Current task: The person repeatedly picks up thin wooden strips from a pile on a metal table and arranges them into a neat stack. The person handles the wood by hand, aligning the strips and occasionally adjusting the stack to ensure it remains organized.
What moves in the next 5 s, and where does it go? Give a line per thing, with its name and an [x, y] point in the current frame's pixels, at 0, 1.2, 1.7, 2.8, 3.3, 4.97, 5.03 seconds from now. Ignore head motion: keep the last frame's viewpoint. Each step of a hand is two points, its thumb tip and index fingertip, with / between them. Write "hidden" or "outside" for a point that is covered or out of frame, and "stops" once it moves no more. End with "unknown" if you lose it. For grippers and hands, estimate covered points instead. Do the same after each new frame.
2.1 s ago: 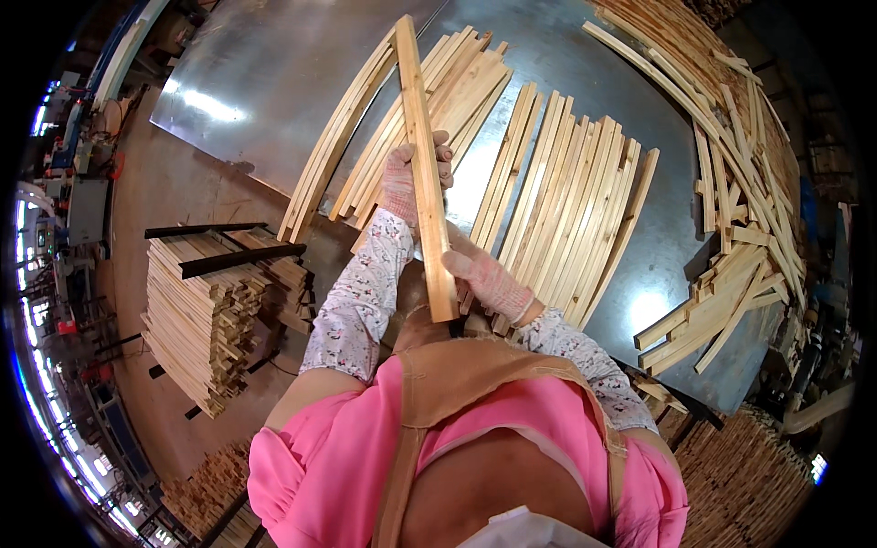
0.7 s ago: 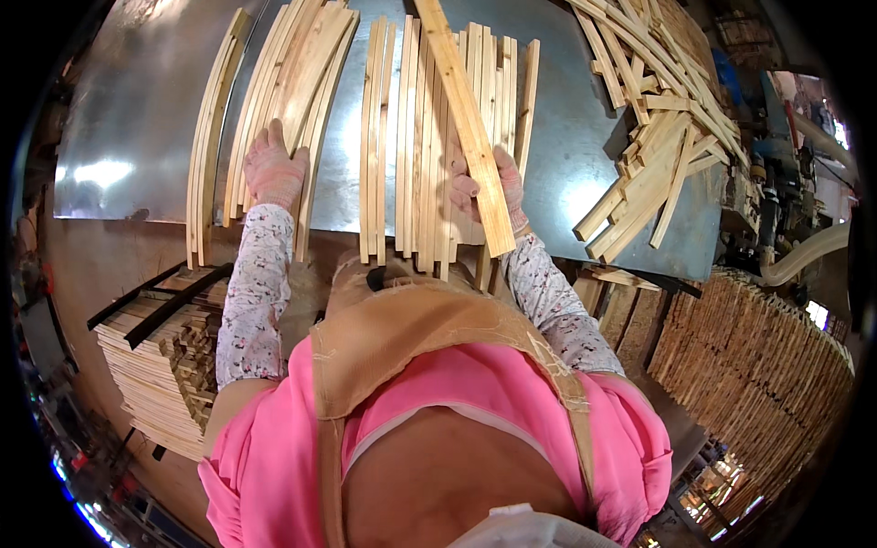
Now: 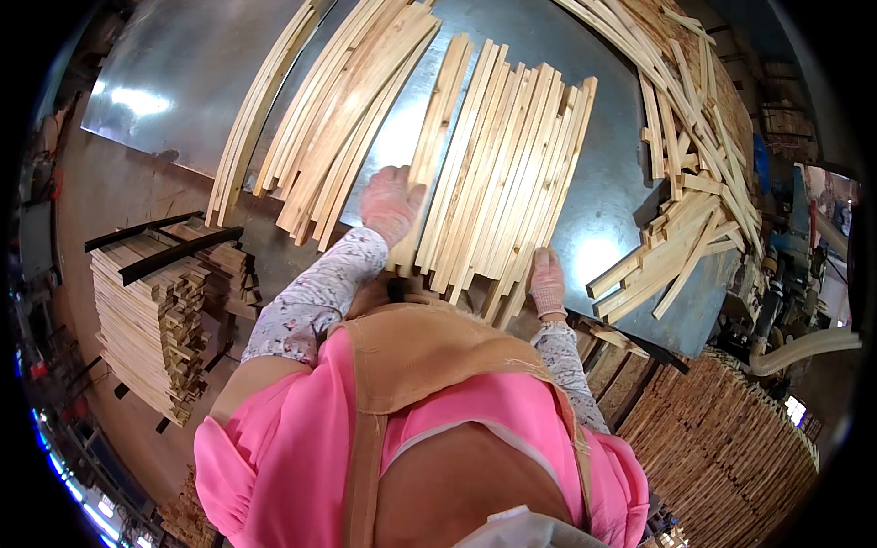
wide row of wooden strips: [496, 175] [478, 162] [505, 170] [505, 170] [505, 170] [416, 116] [447, 137]
bundle of wooden strips: [340, 112] [340, 112] [340, 112] [340, 112] [340, 112] [305, 111] [327, 112]
wooden strip: hidden hidden hidden [442, 115] [332, 112] hidden hidden
left hand: [420, 187]/[399, 161] [414, 192]/[398, 171] [415, 190]/[404, 172] [435, 147]/[422, 131] [348, 122]/[333, 117] [126, 268]/[119, 278] [125, 254]/[114, 261]
right hand: [536, 252]/[542, 244] [491, 58]/[504, 45] [460, 150]/[452, 153] [592, 118]/[583, 119] [441, 114]/[445, 78] [530, 166]/[545, 172] [527, 164]/[544, 170]

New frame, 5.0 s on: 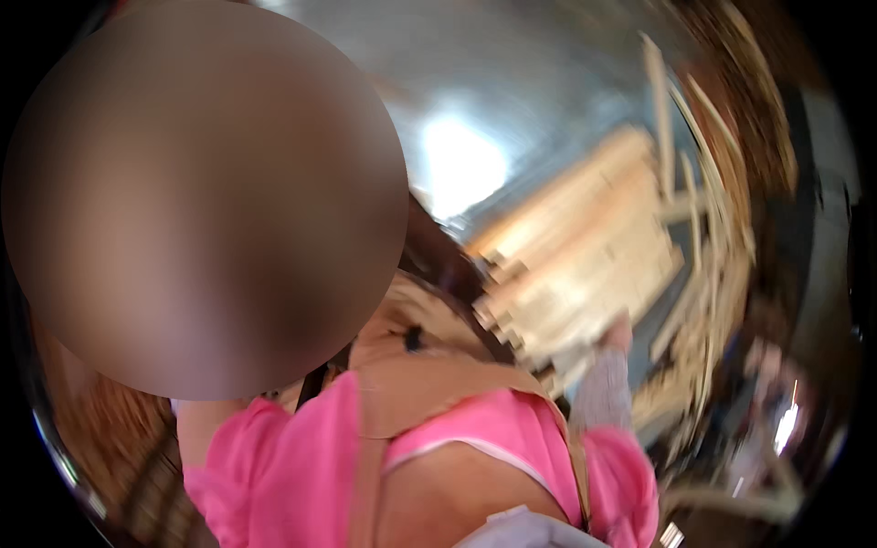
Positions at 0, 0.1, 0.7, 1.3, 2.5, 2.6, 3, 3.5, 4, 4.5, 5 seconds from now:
wide row of wooden strips: [589, 267] [602, 306] [607, 289] [507, 113] outside outside outside outside outside [487, 60] [498, 71]
bundle of wooden strips: [555, 212] [576, 239] [628, 245] hidden hidden hidden hidden hidden hidden hidden hidden
narrow bundle of long wooden strips: hidden hidden [547, 159] [409, 14] outside stops
wooden strip: hidden hidden hidden hidden [683, 29] [678, 30] [657, 21] stops
wooden strip: [727, 259] [727, 259] [727, 259] [727, 259] [727, 259] [727, 259] [698, 86] [630, 129] [571, 96] hidden hidden
wooden strip: [692, 230] [692, 230] [692, 230] [692, 230] [692, 230] [692, 230] [692, 230] [611, 225] [539, 114] hidden hidden
left hand: [210, 146]/[189, 147] [228, 135]/[204, 128] [537, 272]/[562, 227] [451, 68]/[457, 31] [655, 31]/[658, 29] [657, 25]/[658, 20] [676, 99]/[675, 75] [620, 137]/[621, 130] [511, 145]/[506, 117] [350, 63]/[341, 67] [459, 30]/[446, 14]
right hand: [628, 362]/[626, 363] [630, 360]/[628, 364] [631, 325]/[625, 322] [570, 167]/[567, 172] [623, 202]/[642, 198] [622, 204]/[642, 199] [670, 184]/[684, 172] [665, 205]/[652, 203] [550, 119]/[543, 129] [559, 123]/[564, 132] [567, 116]/[583, 124]

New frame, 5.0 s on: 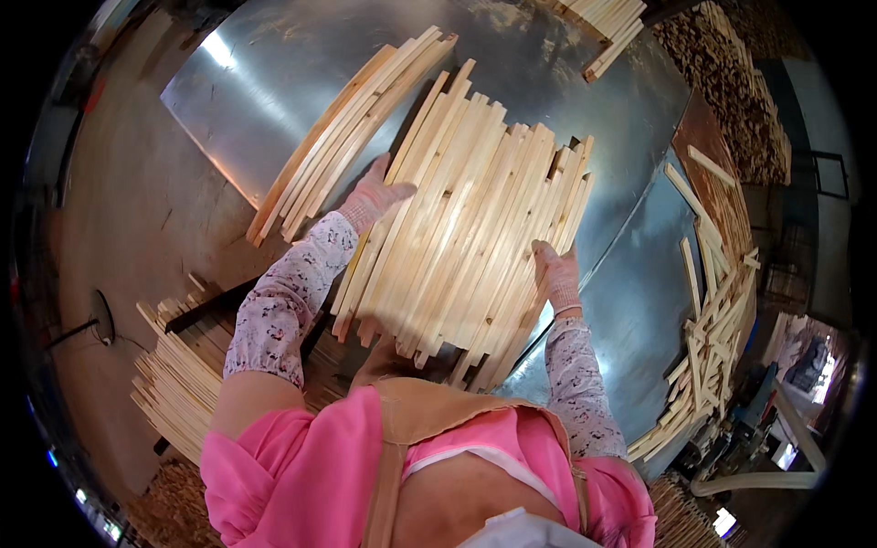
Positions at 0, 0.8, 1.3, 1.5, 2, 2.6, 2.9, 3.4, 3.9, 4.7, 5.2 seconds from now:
wide row of wooden strips: [466, 226] [640, 104] [462, 223] [454, 223] [430, 212] [426, 209] [418, 188] stops
wooden strip: hidden hidden hidden hidden hidden hidden hidden [679, 369] [636, 324] [676, 302] [704, 151]
left hand: [414, 193]/[390, 158] [502, 16]/outside [364, 212]/[372, 183] [345, 222]/[348, 199] [324, 195]/[314, 177] [297, 238]/[282, 237] [291, 233]/[274, 213] [562, 343]/[567, 321] [628, 356]/[622, 343] [653, 299]/[662, 282] [680, 167]/[684, 148]
right hand: [542, 245]/[557, 232] [708, 222]/[734, 207] [558, 285]/[561, 263] [531, 307]/[536, 288] [485, 305]/[489, 286] [492, 296]/[491, 277] [514, 321]/[510, 301] [674, 358]/[683, 350] [702, 287]/[712, 276] [672, 341]/[677, 336] [670, 368]/[683, 361]

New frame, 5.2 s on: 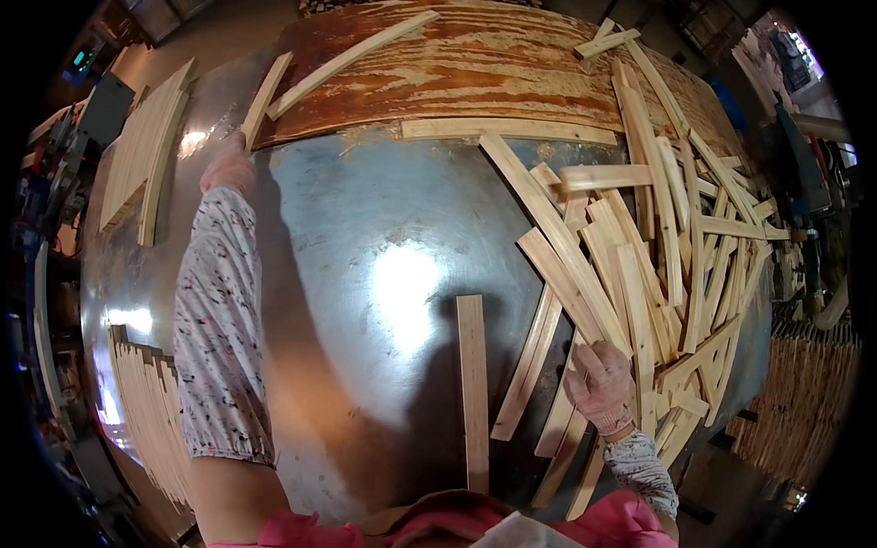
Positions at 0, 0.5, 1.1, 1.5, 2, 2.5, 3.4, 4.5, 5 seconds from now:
wooden strip: [266, 100] [523, 125] [365, 403] [381, 477] [391, 461] [372, 447] hidden hidden hidden
wooden strip: [349, 58] [567, 83] hidden hidden hidden hidden hidden hidden hidden
bunch of short wooden strips: hidden hidden [397, 353] [349, 410] [368, 408] [343, 396] [332, 400] [332, 400] [320, 448]
wooden strip: hidden hidden [506, 441] [479, 417] hidden hidden hidden hidden hidden
wooden strip: [474, 390] [474, 390] [474, 390] [474, 390] [470, 388] [336, 400] hidden hidden hidden
wooden strip: [529, 359] [529, 359] [529, 359] [529, 359] [529, 359] [529, 359] [504, 357] [392, 469] hidden
wooden strip: hidden [557, 389] [557, 389] [557, 389] [557, 389] [557, 389] [557, 389] [403, 471] hidden
wooden strip: hidden hidden hidden hidden hidden hidden [593, 303] [415, 460] hidden
left hand: [252, 166]/[248, 140] [477, 171]/[483, 141] [393, 425]/[383, 410] [371, 474]/[385, 462] [367, 463]/[399, 461] [379, 479]/[352, 453] [494, 397]/[488, 358] [396, 494]/[365, 470] [331, 503]/[299, 485]
right hand: [572, 370]/[580, 348] [592, 363]/[617, 330] [446, 482]/[453, 454] [533, 461]/[538, 441] [461, 476]/[481, 445] [615, 319]/[628, 290] [612, 386]/[636, 347] [405, 492]/[420, 453] [494, 479]/[508, 454]

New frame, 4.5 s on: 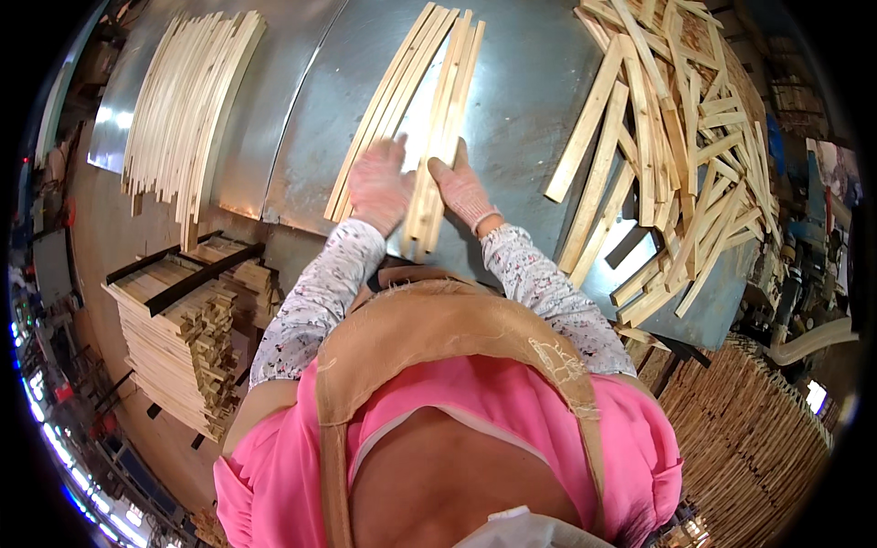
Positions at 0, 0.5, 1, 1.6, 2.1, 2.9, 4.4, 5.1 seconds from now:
bunch of short wooden strips: [384, 107] [360, 113] [375, 124] stops
wooden strip: [585, 118] [585, 118] [590, 108] [539, 139] [534, 153] [419, 111] hidden hidden
pair of wooden strips: [600, 199] [600, 199] [600, 201] [603, 185] [551, 148] [435, 114] hidden hidden
pair of wooden strips: hidden hidden hidden hidden hidden hidden [566, 161] [521, 151]
wooden strip: hidden hidden hidden hidden hidden hidden [687, 119] [557, 158]
left hand: [415, 172]/[398, 137] [348, 153]/[326, 125] [564, 180]/[561, 146] [509, 203]/[520, 199] [526, 224]/[515, 210] [423, 227]/[407, 208] [530, 252]/[514, 241] [502, 188]/[512, 195]
right hand: [432, 162]/[455, 144] [515, 190]/[536, 167] [563, 261]/[597, 248] [592, 243]/[594, 212] [606, 132]/[616, 123] [422, 199]/[422, 184] [678, 144]/[687, 137] [539, 193]/[541, 168]

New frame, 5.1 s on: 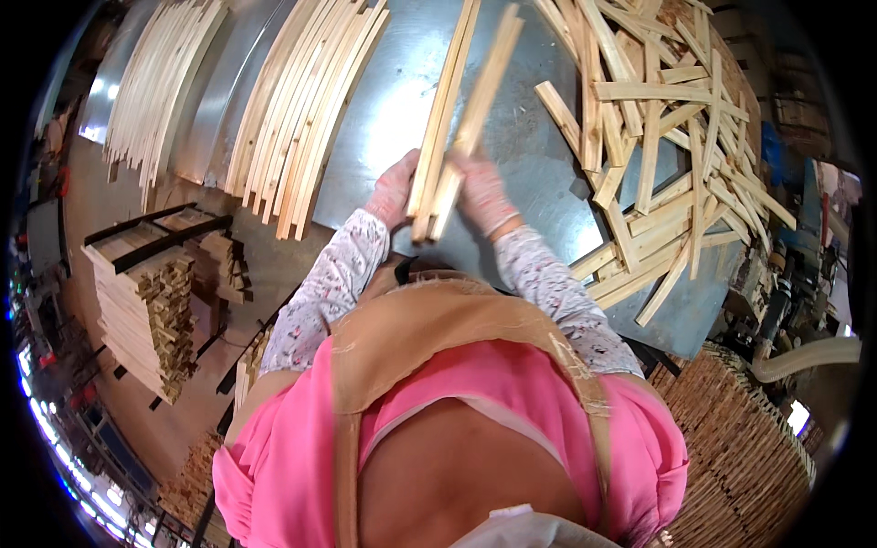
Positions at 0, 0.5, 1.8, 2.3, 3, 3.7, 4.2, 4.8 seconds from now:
bunch of short wooden strips: [299, 110] [316, 99] [328, 103] stops
pair of wooden strips: [441, 116] [355, 112] hidden hidden hidden hidden hidden hidden
wooden strip: [476, 121] [369, 117] hidden hidden hidden hidden hidden hidden
wooden strip: hidden hidden [550, 86] [447, 78] [396, 95] hidden hidden hidden
pair of wooden strips: hidden hidden [599, 34] [597, 72] [415, 89] hidden hidden hidden
wooden strip: hidden hidden hidden [510, 72] [510, 72] [516, 96] [448, 106] [441, 57]
wooden strip: hidden hidden [529, 128] [529, 128] [529, 128] [528, 108] [510, 116] [543, 39]
left hand: [419, 154]/[432, 162] [361, 187]/[352, 157] [562, 109]/[533, 71] [436, 92]/[446, 98] [395, 166]/[377, 139] [503, 150]/[505, 145] [431, 178]/[433, 168] [425, 146]/[434, 142]
right hand: [451, 156]/[460, 132] [405, 145]/[417, 127] [601, 99]/[624, 77] [588, 104]/[568, 105] [393, 185]/[405, 161] [525, 134]/[539, 120] [506, 145]/[507, 144] [549, 76]/[567, 70]

